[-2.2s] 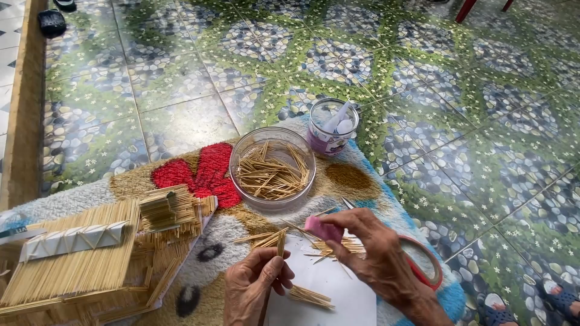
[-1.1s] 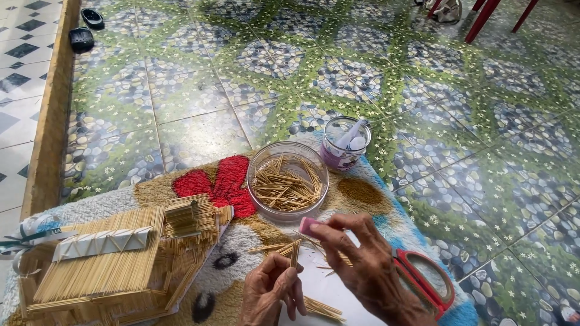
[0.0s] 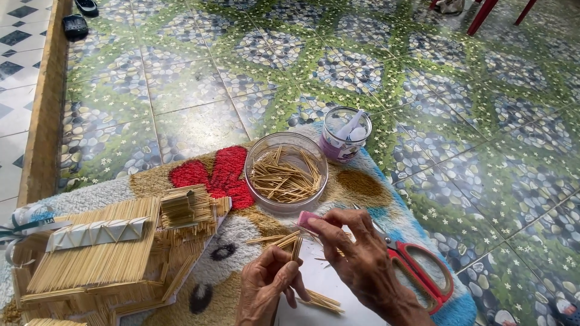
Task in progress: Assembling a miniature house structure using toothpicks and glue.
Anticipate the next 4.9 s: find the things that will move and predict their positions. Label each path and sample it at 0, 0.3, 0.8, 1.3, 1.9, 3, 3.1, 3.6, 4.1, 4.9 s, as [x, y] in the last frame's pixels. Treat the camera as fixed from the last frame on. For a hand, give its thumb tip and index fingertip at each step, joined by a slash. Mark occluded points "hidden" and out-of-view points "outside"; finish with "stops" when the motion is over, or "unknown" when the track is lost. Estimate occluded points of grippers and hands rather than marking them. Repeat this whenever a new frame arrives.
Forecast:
pink sanding block: [312, 222] [313, 223] [311, 216] [321, 225] [324, 240] [324, 235] [298, 250] [313, 220] [299, 235] [297, 238]
small bundle of toothpicks: [295, 251] [292, 251] [293, 248] [290, 250] [290, 257] [289, 246] [287, 236] [290, 248] [293, 253] [291, 253]
right hand: [318, 238]/[309, 222] [319, 242]/[315, 226] [316, 233]/[310, 217] [325, 244]/[318, 225] [312, 272]/[310, 271] [328, 252]/[323, 226] [306, 264]/[298, 244] [318, 236]/[314, 212] [306, 248]/[301, 231] [305, 253]/[295, 238]

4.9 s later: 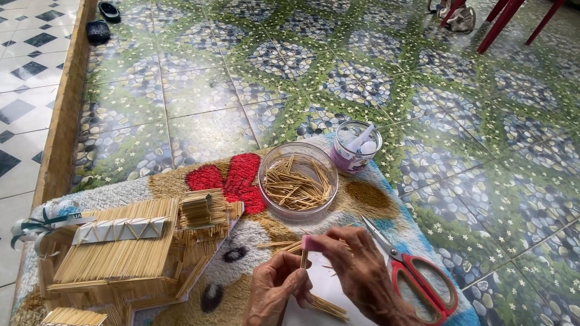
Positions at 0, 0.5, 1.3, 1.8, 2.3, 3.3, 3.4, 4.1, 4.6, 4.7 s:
pink sanding block: [312, 244] [298, 264] [310, 255] [357, 268] hidden [357, 265] stops
small bundle of toothpicks: [304, 258] [302, 248] [305, 268] [321, 268] [322, 274] hidden hidden hidden hidden hidden
left hand: [306, 274]/[305, 266] [305, 277]/[301, 267] [312, 280]/[305, 273] [314, 278]/[315, 272] [318, 280]/[318, 276] [278, 256]/[279, 252] [280, 257]/[281, 252] [270, 250]/[273, 246] [278, 251]/[280, 246] [277, 250]/[280, 247]
right hand: [318, 259]/[310, 244] [307, 279]/[299, 258] [319, 268]/[312, 247] [355, 283]/[358, 250] [332, 276]/[327, 271] [359, 256]/[359, 250] [359, 260]/[359, 256] [338, 301]/[338, 295] [360, 275]/[357, 253] [358, 276]/[353, 250]

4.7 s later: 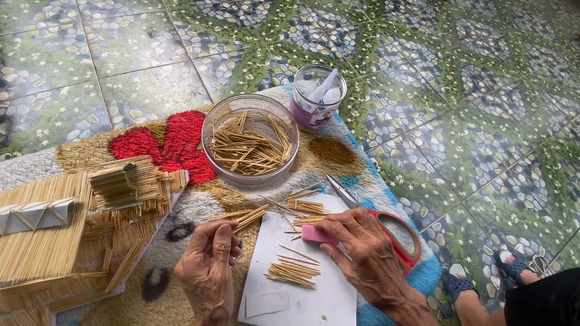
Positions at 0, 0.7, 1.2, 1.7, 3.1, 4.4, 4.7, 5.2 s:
pink sanding block: [320, 234] [353, 211] stops
small bundle of toothpicks: hidden [315, 223] [310, 225] [311, 228] [312, 231] [271, 240] stops
left hand: [230, 230]/[234, 226] [233, 231]/[235, 227] [234, 231]/[236, 226] [236, 231]/[238, 226] [239, 231]/[241, 227] [271, 249]/[270, 234] [261, 243]/[261, 239] [252, 240]/[252, 236]
right hand: [323, 249]/[316, 223] [330, 226]/[328, 217] [319, 225]/[317, 215] [323, 228]/[326, 224] [328, 232]/[327, 226] [287, 254]/[287, 248] [282, 253]/[283, 251] [282, 250]/[284, 250]

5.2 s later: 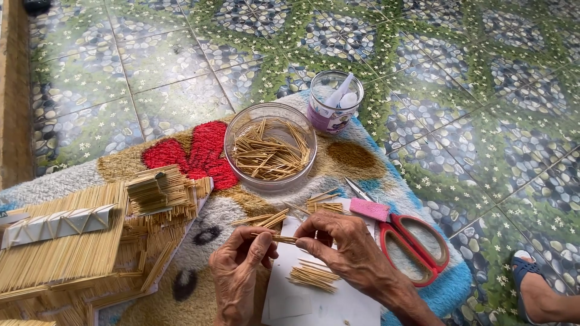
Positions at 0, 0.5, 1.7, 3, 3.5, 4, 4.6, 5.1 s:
pink sanding block: [370, 209] [370, 209] [370, 209] [370, 209] [363, 213] [339, 217] [305, 199] [312, 209]
small bundle of toothpicks: [285, 239] [283, 237] [269, 261] [290, 249] [276, 234] [281, 234] [279, 233] [282, 237]
left hand: [270, 239]/[270, 236] [267, 236]/[267, 234] [269, 256]/[271, 255] [294, 263]/[292, 249] [285, 254]/[283, 246] [281, 252]/[284, 244] [278, 250]/[280, 246] [282, 254]/[283, 252]
right hand: [298, 248]/[300, 248] [309, 236]/[306, 224] [270, 313]/[262, 224] [291, 246]/[296, 234] [361, 244]/[358, 229] [343, 237]/[343, 219] [312, 221]/[306, 205] [315, 235]/[309, 218]

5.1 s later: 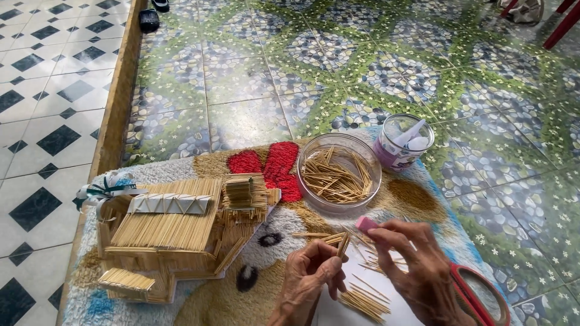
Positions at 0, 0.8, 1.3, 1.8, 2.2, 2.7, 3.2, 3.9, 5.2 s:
pink sanding block: [370, 227] [384, 245] hidden hidden hidden [385, 247] [350, 246] [365, 225] [384, 255]
small bundle of toothpicks: [343, 247] [337, 245] [349, 257] [348, 266] [352, 262] [341, 248] [339, 254] [342, 246] [347, 255]
left hand: [343, 262]/[342, 261] [335, 258]/[335, 257] [347, 265]/[346, 259] [347, 271]/[351, 275] [350, 275]/[352, 267] [340, 267]/[342, 255] [340, 263]/[341, 258] [340, 264]/[345, 259] [341, 269]/[339, 263]
right hand: [374, 251]/[373, 234] [387, 263]/[387, 243] [366, 258]/[354, 247] [366, 269]/[352, 251] [360, 256]/[358, 252] [383, 258]/[382, 236] [357, 259]/[353, 241] [365, 248]/[361, 228] [383, 268]/[383, 243]

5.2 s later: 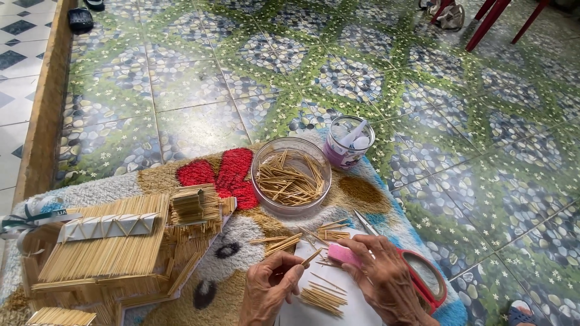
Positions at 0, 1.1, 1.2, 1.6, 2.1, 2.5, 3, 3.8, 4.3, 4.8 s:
pink sanding block: [343, 254] [333, 249] [344, 255] [347, 250] [306, 240] [332, 248] stops
small bundle of toothpicks: [310, 258] [284, 248] [292, 248] [297, 253] [298, 255] [298, 251] [302, 258] [304, 262] [313, 257] [305, 251]
left hand: [304, 273]/[303, 267] [292, 260]/[294, 260] [298, 267]/[299, 261] [301, 270]/[300, 265] [302, 272]/[303, 269] [301, 271]/[302, 268] [305, 272]/[302, 274] [306, 271]/[304, 267] [304, 270]/[305, 262] [301, 264]/[307, 263]
right hand: [343, 267]/[342, 243] [333, 260]/[332, 249] [347, 271]/[343, 252] [350, 265]/[350, 249] [313, 260]/[311, 243] [328, 260]/[330, 240] [303, 255]/[307, 252] [306, 266]/[302, 259] [315, 264]/[315, 243] [339, 263]/[338, 241]

